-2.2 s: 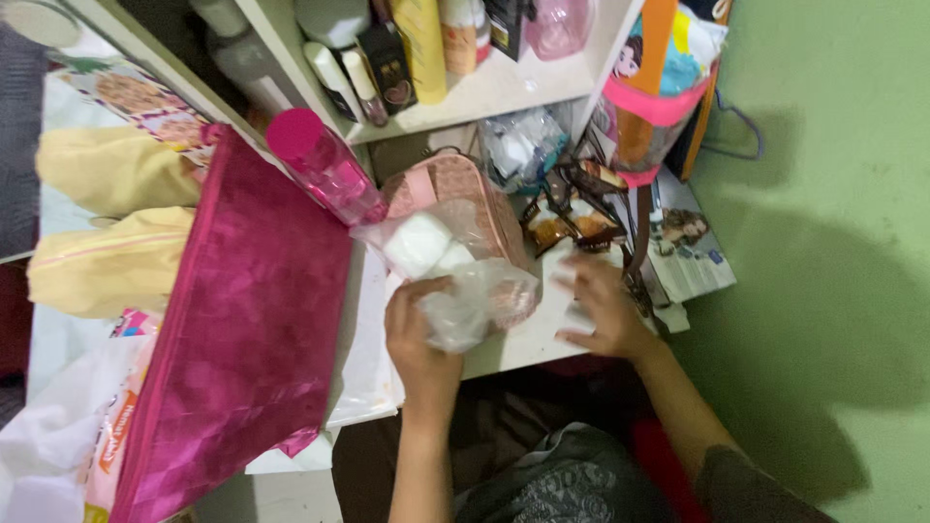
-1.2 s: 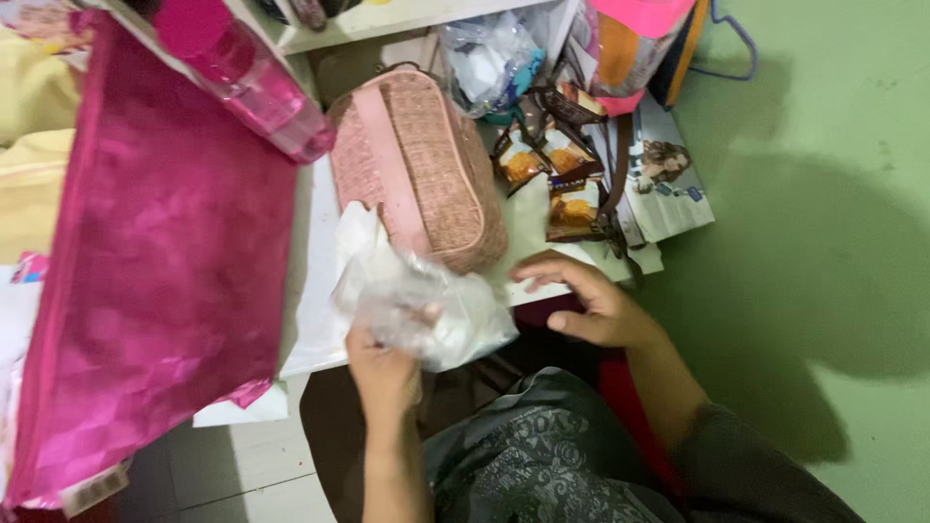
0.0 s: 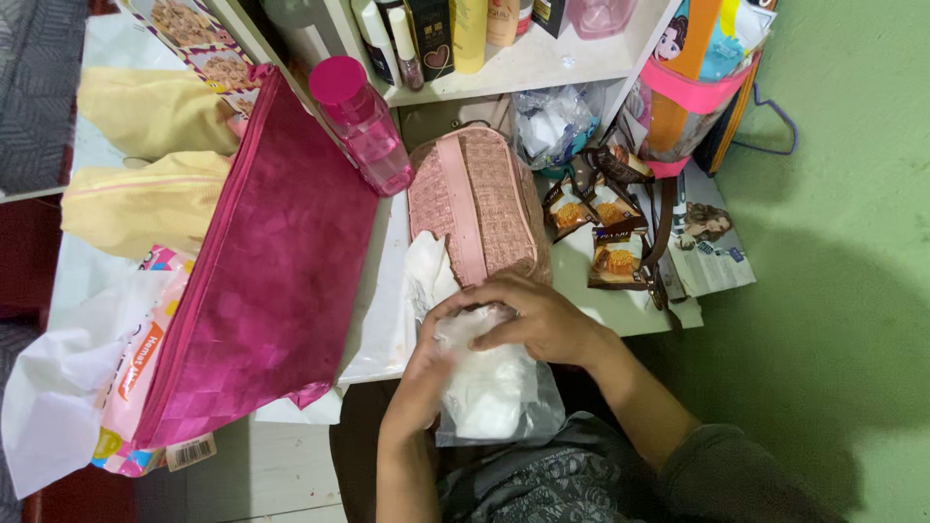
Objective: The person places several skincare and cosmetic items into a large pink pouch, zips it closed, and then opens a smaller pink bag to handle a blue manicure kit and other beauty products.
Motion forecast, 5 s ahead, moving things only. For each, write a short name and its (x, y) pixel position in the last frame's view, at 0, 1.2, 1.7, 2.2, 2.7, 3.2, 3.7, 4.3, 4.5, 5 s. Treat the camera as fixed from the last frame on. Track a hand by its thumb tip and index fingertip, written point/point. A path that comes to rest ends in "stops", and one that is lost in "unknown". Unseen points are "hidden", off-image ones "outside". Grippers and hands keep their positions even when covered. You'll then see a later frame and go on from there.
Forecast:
clear plastic bag of white cotton pads: (491, 385) (379, 423) (522, 306) (465, 289) (488, 340) (455, 262) hidden hidden hidden hidden
plastic cotton package with blue label: (554, 126) (435, 249) (395, 254) (395, 254) (395, 254) (516, 288) (465, 338) outside (122, 207) (191, 187)
left hand: (435, 329)/(461, 298) (326, 434)/(306, 380) (469, 364)/(442, 326) (436, 268)/(411, 232) (415, 302)/(418, 292) (503, 320)/(497, 304) (500, 400)/(503, 331) outside (111, 246)/(17, 182) (222, 217)/outside
right hand: (491, 338)/(473, 340) (494, 260)/(511, 248) (523, 322)/(513, 274) (455, 341)/(479, 276) (526, 356)/(508, 347) (498, 301)/(491, 266) (493, 338)/(442, 282) (431, 355)/(396, 318) (416, 350)/(379, 336) (489, 283)/(464, 260)

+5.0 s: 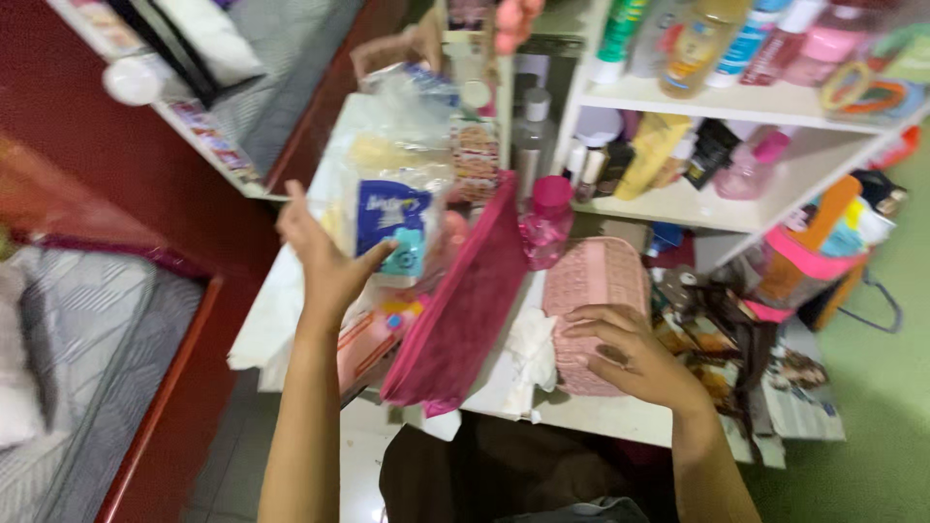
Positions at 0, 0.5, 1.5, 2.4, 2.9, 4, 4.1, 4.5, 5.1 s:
small pink woven makeup bag: (599, 312) (584, 296) (664, 389) (642, 430) (630, 349) (641, 351) (644, 353) (656, 351) (643, 359)
left hand: (398, 245)/(286, 178) (632, 416)/(623, 345) (674, 501)/(589, 407) outside/(643, 478) (611, 468)/(595, 392) (640, 413)/(629, 353) (642, 407)/(625, 350) (641, 414)/(617, 339) (574, 309)/(569, 300)
right hand: (586, 365)/(570, 337) (555, 311)/(585, 271) (728, 422)/(720, 394) (690, 465)/(678, 442) (588, 386)/(622, 319) (710, 367)/(706, 358) (716, 389)/(714, 378) (595, 476)/(592, 463) (625, 446)/(630, 432)

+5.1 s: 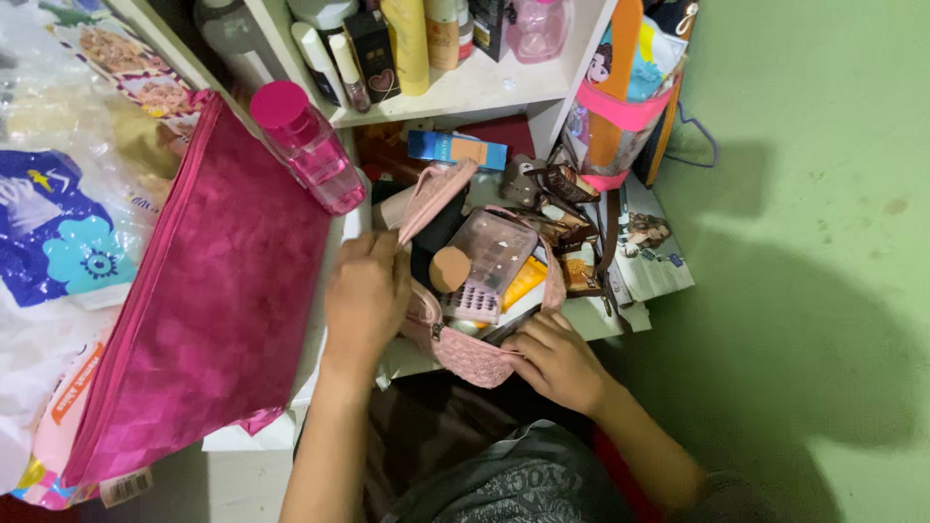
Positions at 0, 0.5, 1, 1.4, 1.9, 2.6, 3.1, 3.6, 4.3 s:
small pink woven makeup bag: (477, 283) (456, 276) (432, 301) (447, 297) (426, 296) (415, 304) stops
clear eyeshadow palette: (491, 247) (491, 247) (491, 247) (435, 276) (443, 271) (549, 147) (496, 177) stops
orange tube with white cap: (523, 283) (523, 283) (523, 283) (523, 283) (523, 283) (523, 283) (511, 204) (500, 226) (500, 226)
tan drawstring pouch: hidden hidden hidden hidden hidden (452, 304) (452, 304) (452, 304) (476, 220)
left hand: (404, 249)/(397, 240) (315, 226)/(304, 206) (294, 328)/(259, 286) (418, 364)/(417, 329) (290, 335)/(283, 313) (269, 353)/(280, 332) (279, 369)/(277, 337) stops
right hand: (507, 363)/(508, 348) (593, 349)/(594, 342) (567, 344)/(571, 326) (493, 348)/(466, 289) (493, 332)/(448, 295) (570, 166)/(570, 150) (505, 230)/(525, 198) (463, 273)/(446, 251) (476, 308)/(450, 274)

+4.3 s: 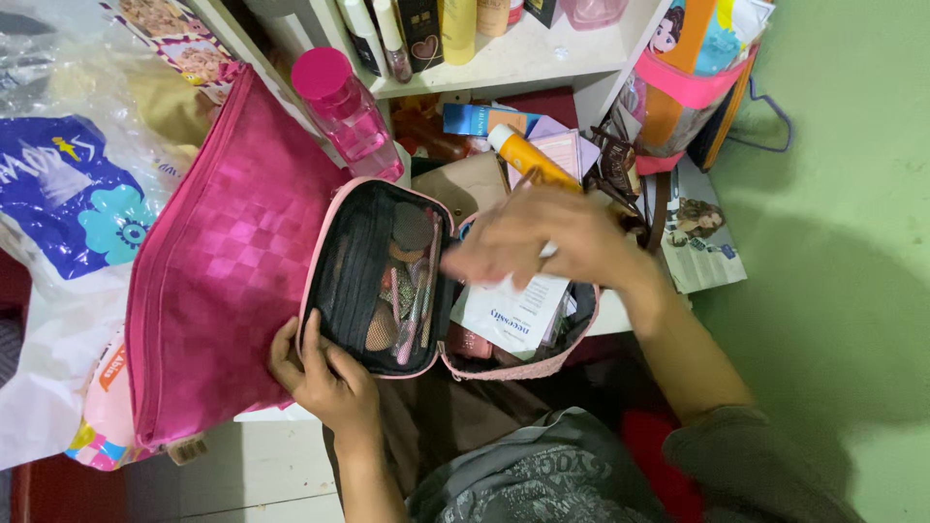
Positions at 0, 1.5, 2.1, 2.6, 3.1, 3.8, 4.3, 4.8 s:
tan drawstring pouch: (526, 196) (543, 166) stops
white sheet mask sachet: (511, 308) (515, 151) (540, 149) stops
coral pink rectangular case: (468, 341) (468, 341) (471, 304) (502, 282) (539, 108) (494, 102) stops
photo card keychain with blue loop: hidden (470, 253) (470, 253) (487, 192) (513, 153) (480, 151) stops
clear rectangular eyelash case: hidden (515, 332) (515, 332) (515, 332) (515, 332) (504, 309) (575, 119) (547, 102)
small green bottle: hidden hidden hidden hidden (532, 317) (532, 317) (532, 317) (507, 279)
right hand: (519, 289)/(496, 252) (519, 217)/(503, 159) (474, 293)/(506, 242) (521, 269)/(509, 243) (561, 116)/(587, 99) (521, 317)/(524, 256) (584, 175)/(626, 115) (515, 317)/(522, 255)

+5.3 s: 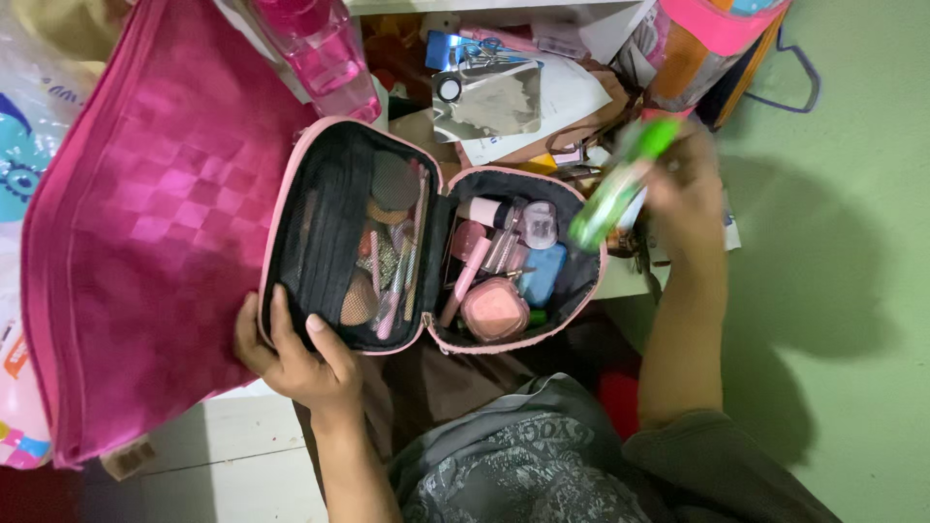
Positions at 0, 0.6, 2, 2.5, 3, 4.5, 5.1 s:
small pink woven makeup bag: (439, 247) (440, 248) (441, 244) (445, 246) (443, 241) (459, 250) (445, 225)
small green bottle: (620, 186) (611, 24) hidden hidden hidden (586, 25) (586, 25)
pink rounded blush compact: (494, 311) (494, 311) (489, 317) (516, 324) (625, 126) (552, 64) (552, 64)
slim pink mascara tube: (465, 280) (465, 280) (455, 299) (482, 303) (693, 96) (517, 107) (517, 107)
bunch of lip glosses and small pink pot: (497, 253) (497, 253) (497, 253) (497, 253) (497, 253) (492, 278) (475, 265)
left hand: (309, 318)/(276, 289) (317, 320)/(281, 295) (321, 321)/(284, 293) (325, 324)/(286, 294) (318, 325)/(296, 308) (431, 253)/(377, 167) (379, 159)/(386, 124)
right hand: (639, 169)/(658, 129) (635, 45)/(685, 37) (490, 306)/(461, 284) (521, 332)/(495, 282) (647, 140)/(666, 107) (518, 283)/(470, 267) (520, 291)/(486, 246)

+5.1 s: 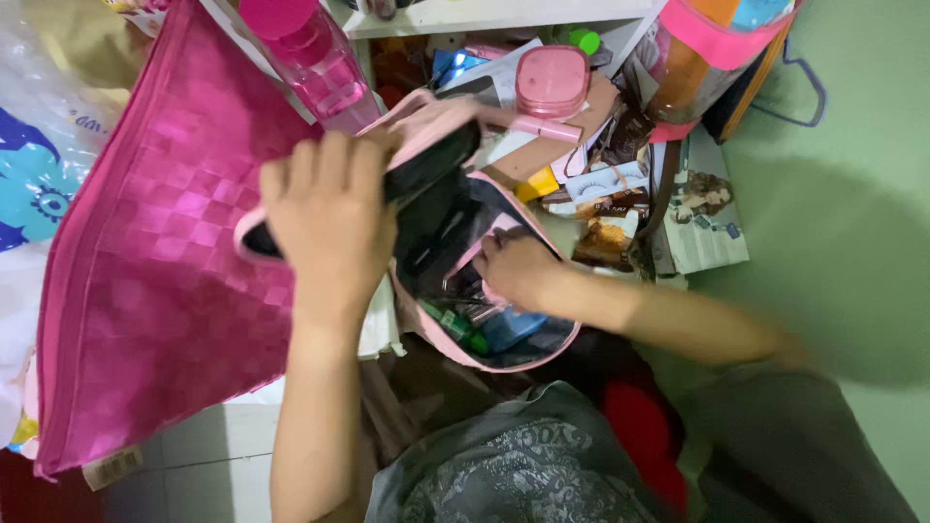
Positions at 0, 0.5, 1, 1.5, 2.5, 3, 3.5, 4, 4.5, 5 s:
small pink woven makeup bag: (443, 240) (444, 203) (445, 228) (455, 230) (454, 235) (458, 235) (452, 239) (458, 241) (449, 239) (449, 236)
bunch of lip glosses and small pink pot: (480, 276) (494, 262) (481, 281) (506, 263) (563, 205) (665, 93) (595, 71) (601, 117) stops
small clear cosmetic jar: hidden hidden hidden hidden (535, 296) (497, 267) (497, 267) (504, 266) (507, 290) (490, 352)
left hand: (379, 176)/(384, 143) (461, 254)/(468, 225) (437, 328)/(435, 310) (476, 345)/(471, 335) (469, 345)/(472, 322) (510, 343)/(501, 312) (520, 337)/(509, 308) (507, 325)/(507, 287) (504, 302)/(490, 270) (493, 378)/(473, 326)
right hand: (524, 303)/(491, 257) (503, 319)/(469, 269) (498, 309)/(455, 278) (491, 283)/(465, 265) (564, 214)/(544, 171) (657, 85)/(704, 37) (580, 87)/(632, 29) (698, 119)/(711, 77) (551, 277)/(545, 263) (511, 262)/(505, 232)

